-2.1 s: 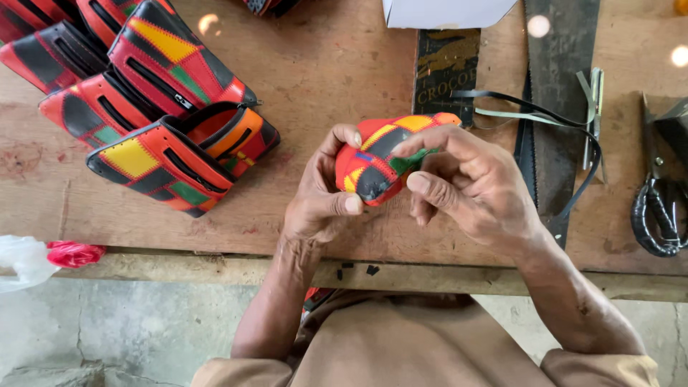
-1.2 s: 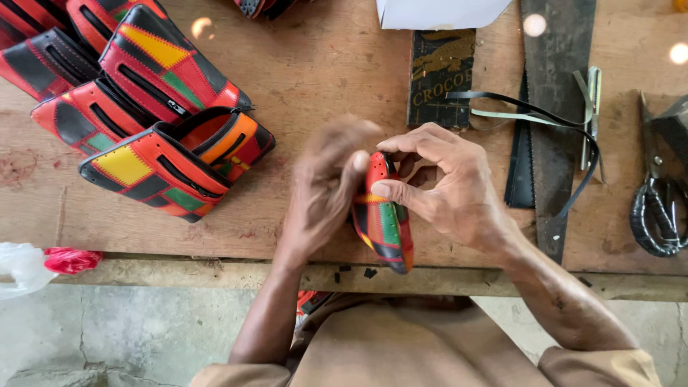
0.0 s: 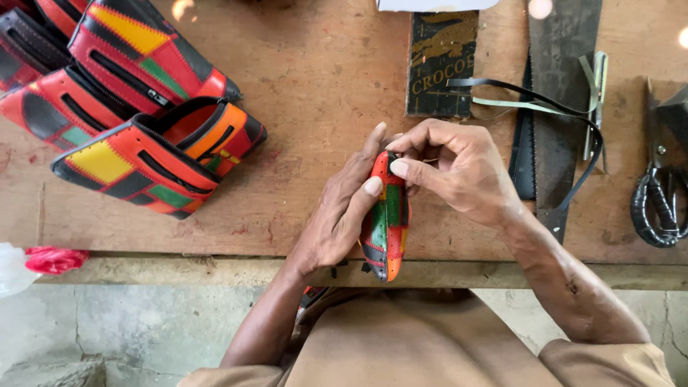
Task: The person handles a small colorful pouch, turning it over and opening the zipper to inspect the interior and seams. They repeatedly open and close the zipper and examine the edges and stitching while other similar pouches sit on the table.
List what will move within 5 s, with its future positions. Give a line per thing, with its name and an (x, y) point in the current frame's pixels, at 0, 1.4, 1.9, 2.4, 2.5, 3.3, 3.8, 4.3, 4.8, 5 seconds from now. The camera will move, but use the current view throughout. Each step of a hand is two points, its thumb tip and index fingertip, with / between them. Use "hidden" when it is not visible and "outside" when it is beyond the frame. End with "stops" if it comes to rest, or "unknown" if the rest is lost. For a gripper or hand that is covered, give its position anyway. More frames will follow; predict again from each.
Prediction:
small patchwork leather pouch: (385, 217) (375, 169) (353, 173) (363, 179) (358, 173) (387, 148) (373, 156) (363, 162) stops
long black leather strip: (570, 112) (570, 112) (570, 112) (570, 112) (614, 117) (500, 140) (594, 121) (575, 127) (582, 125) (581, 123)
left hand: (380, 180)/(380, 125) (360, 187)/(304, 101) (359, 213)/(364, 188) (378, 213)/(350, 187) (376, 207)/(342, 186) (373, 166)/(370, 127) (375, 177)/(378, 133) (375, 181)/(380, 139) (379, 187)/(388, 146) (379, 190)/(387, 151)
right hand: (402, 167)/(396, 152) (410, 193)/(408, 152) (389, 218)/(392, 183) (479, 110)/(469, 79) (471, 107)/(466, 95) (498, 118)/(490, 105) (425, 180)/(420, 154) (401, 173)/(406, 146) (401, 175)/(409, 153) (406, 180)/(413, 164)

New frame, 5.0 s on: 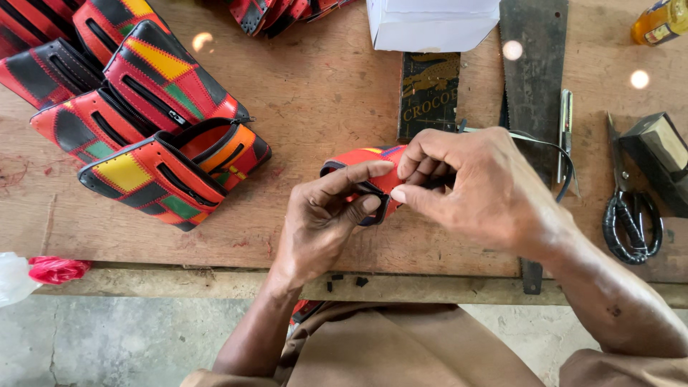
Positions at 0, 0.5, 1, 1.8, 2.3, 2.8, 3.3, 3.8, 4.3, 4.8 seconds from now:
small patchwork leather pouch: (367, 181) (369, 178) (371, 184) (371, 189) (372, 191) (373, 191) (372, 191) (345, 185) (358, 193) (372, 188)
long black leather strip: (546, 144) (542, 134) (444, 184) (449, 170) (448, 162) (444, 157) (435, 157) (400, 199) (415, 204) (373, 233)
left hand: (378, 203)/(385, 168) (381, 226)/(380, 182) (374, 210)/(362, 192) (374, 209)/(361, 200) (377, 202)/(358, 192) (374, 204)/(356, 194) (372, 213)/(355, 195) (358, 221)/(322, 190) (342, 231)/(324, 200) (348, 265)/(349, 211)
right hand: (402, 193)/(408, 179) (405, 215)/(403, 181) (422, 207)/(430, 184) (429, 189)/(424, 181) (435, 176)/(431, 173) (434, 171)/(428, 166) (423, 167)/(418, 167) (384, 215)/(384, 203) (395, 219)/(402, 218) (367, 245)/(364, 235)

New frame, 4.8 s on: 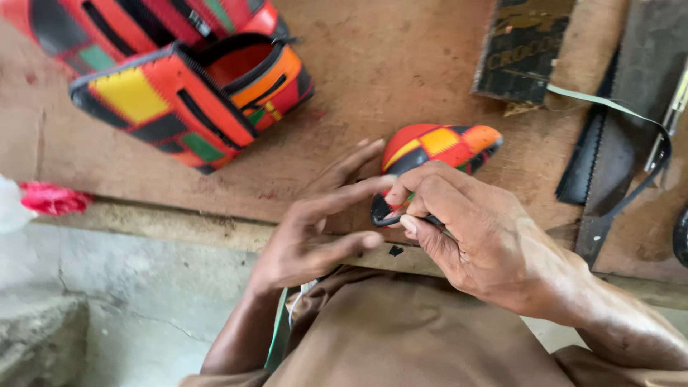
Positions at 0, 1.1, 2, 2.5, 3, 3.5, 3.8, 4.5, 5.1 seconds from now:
small patchwork leather pouch: (432, 157) (439, 162) (435, 164) (433, 165) (436, 166) (439, 166) (437, 165) (444, 176) (442, 174)
long black leather strip: (435, 221) (470, 199) (467, 188) (481, 185) (498, 165) (501, 162) (497, 159) (508, 149) (505, 145)
left hand: (380, 244)/(392, 180) (401, 228)/(415, 182) (400, 228)/(417, 181) (414, 205)/(411, 155) (418, 204)/(420, 140) (420, 204)/(424, 138) (417, 200)/(430, 136) (438, 183)/(444, 122) (435, 179)/(443, 122)
right hand: (412, 227)/(413, 217) (435, 210)/(455, 195) (439, 196)/(449, 180) (448, 191)/(473, 174) (465, 175)/(484, 152) (470, 168)/(487, 150) (469, 166)/(482, 148) (477, 160)/(488, 143) (475, 152)/(487, 136)

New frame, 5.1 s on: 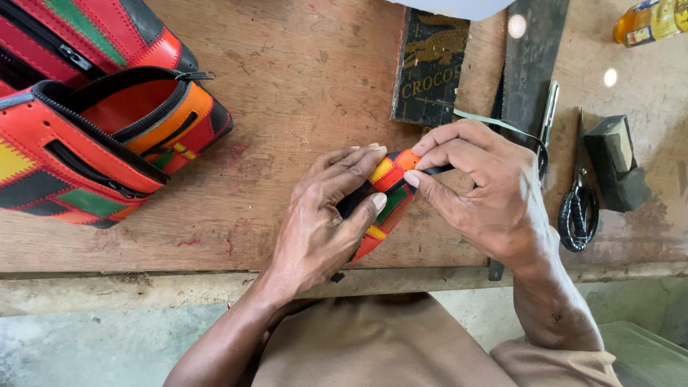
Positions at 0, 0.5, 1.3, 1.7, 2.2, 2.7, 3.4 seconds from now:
long black leather strip: (436, 170) (427, 179) (458, 143) (464, 155) (413, 176) (451, 143) (426, 136)
left hand: (378, 204)/(379, 149) (395, 191)/(386, 148) (395, 191)/(391, 157) (392, 190)/(392, 147) (384, 186)/(392, 147) (387, 187)/(392, 143) (397, 187)/(398, 146)
right hand: (412, 177)/(421, 162) (404, 180)/(413, 165) (431, 152)/(437, 144) (428, 164)/(436, 153) (424, 181)/(434, 171) (421, 151)/(439, 140) (408, 138)/(399, 143)

